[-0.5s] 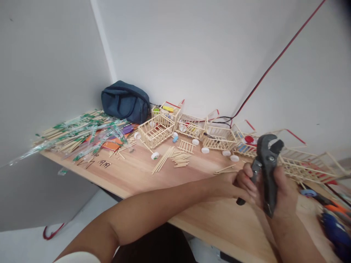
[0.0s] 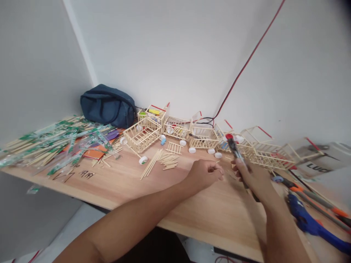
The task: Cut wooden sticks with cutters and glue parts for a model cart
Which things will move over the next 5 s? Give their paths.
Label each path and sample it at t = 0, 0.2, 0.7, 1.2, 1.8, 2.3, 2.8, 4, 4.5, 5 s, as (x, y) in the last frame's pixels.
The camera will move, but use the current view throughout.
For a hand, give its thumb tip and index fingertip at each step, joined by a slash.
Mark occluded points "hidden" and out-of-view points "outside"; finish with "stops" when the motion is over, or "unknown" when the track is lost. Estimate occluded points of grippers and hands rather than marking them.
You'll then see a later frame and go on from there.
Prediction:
black hand cutters: (239, 161) (237, 169) (243, 176) (223, 169) stops
left hand: (222, 173)/(224, 178) (221, 175)/(223, 180) (220, 178)/(222, 183) (243, 197)/(245, 198) (238, 189)/(243, 188) (233, 183)/(243, 188) unknown
right hand: (237, 159)/(233, 167) (229, 171)/(236, 177) (233, 177)/(250, 179) (193, 164)/(188, 161) (154, 166)/(149, 167) (150, 165)/(147, 169) (150, 168)/(143, 173) (150, 174)/(149, 178) (147, 162)/(145, 163) unknown

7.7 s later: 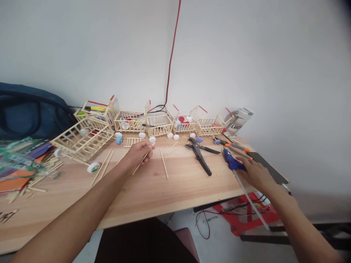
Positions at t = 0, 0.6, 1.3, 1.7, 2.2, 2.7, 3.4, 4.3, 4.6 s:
blue hot glue gun: (233, 162) (244, 154) (175, 138) (175, 139) (177, 134) (178, 140) (175, 142) (172, 144) (172, 144)
thin wooden stick: (143, 160) (147, 162) (150, 163) (146, 160) (140, 159) (144, 157) (142, 158) (144, 159) (144, 159)
left hand: (154, 146)/(154, 148) (166, 152)/(166, 157) (166, 153)/(166, 160) (161, 146)/(163, 156) (151, 140)/(155, 146) (153, 144)/(154, 148) (150, 146)/(150, 148) stops
right hand: (240, 168)/(238, 159) (242, 164)/(244, 155) (175, 146)/(178, 140) (167, 145)/(169, 144) (177, 137)/(170, 144) (175, 144)/(172, 153) (173, 146)/(170, 155) (170, 148)/(169, 158) (169, 148)/(169, 159)

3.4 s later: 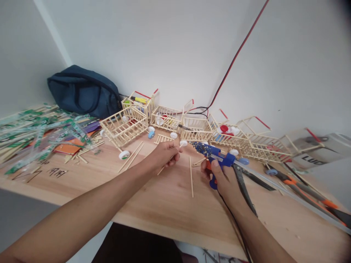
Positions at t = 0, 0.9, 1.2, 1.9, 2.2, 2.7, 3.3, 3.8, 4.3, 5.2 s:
right hand: (212, 160)/(204, 168) (207, 161)/(201, 172) (207, 161)/(201, 173) (206, 162)/(203, 174) (205, 162)/(203, 177) (205, 163)/(206, 178) stops

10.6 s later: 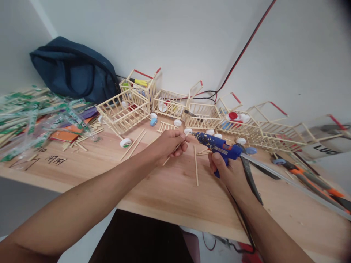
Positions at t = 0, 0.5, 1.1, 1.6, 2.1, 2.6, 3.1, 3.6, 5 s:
blue hot glue gun: (223, 148) (225, 148) (225, 148) (222, 148) (229, 149) (235, 148) (243, 143) (301, 179) hidden
thin wooden stick: (176, 149) (176, 149) (176, 149) (177, 149) (176, 150) (176, 151) (173, 147) (170, 142) (171, 147)
left hand: (186, 136)/(191, 142) (186, 137)/(189, 142) (186, 138)/(189, 143) (187, 138)/(191, 144) (188, 139)/(190, 144) (187, 140)/(190, 145) (183, 133)/(186, 138) (179, 130)/(183, 132) (186, 135)/(185, 137)
right hand: (213, 153)/(215, 167) (217, 153)/(208, 158) (218, 152)/(206, 158) (214, 153)/(206, 158) (224, 155)/(208, 157) (239, 156)/(209, 156) (243, 148)/(217, 148) (276, 179)/(281, 172) unknown

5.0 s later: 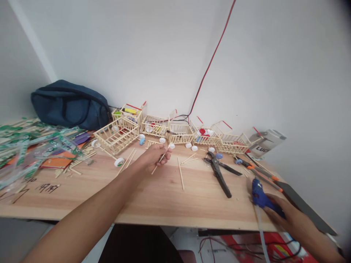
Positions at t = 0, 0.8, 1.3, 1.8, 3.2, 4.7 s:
thin wooden stick: (160, 161) (161, 162) (161, 161) (161, 162) (158, 150) (155, 143)
left hand: (170, 149)/(170, 151) (171, 150)/(171, 152) (169, 150)/(171, 152) (169, 150)/(172, 153) (166, 142)/(166, 144) (161, 137)/(164, 138)

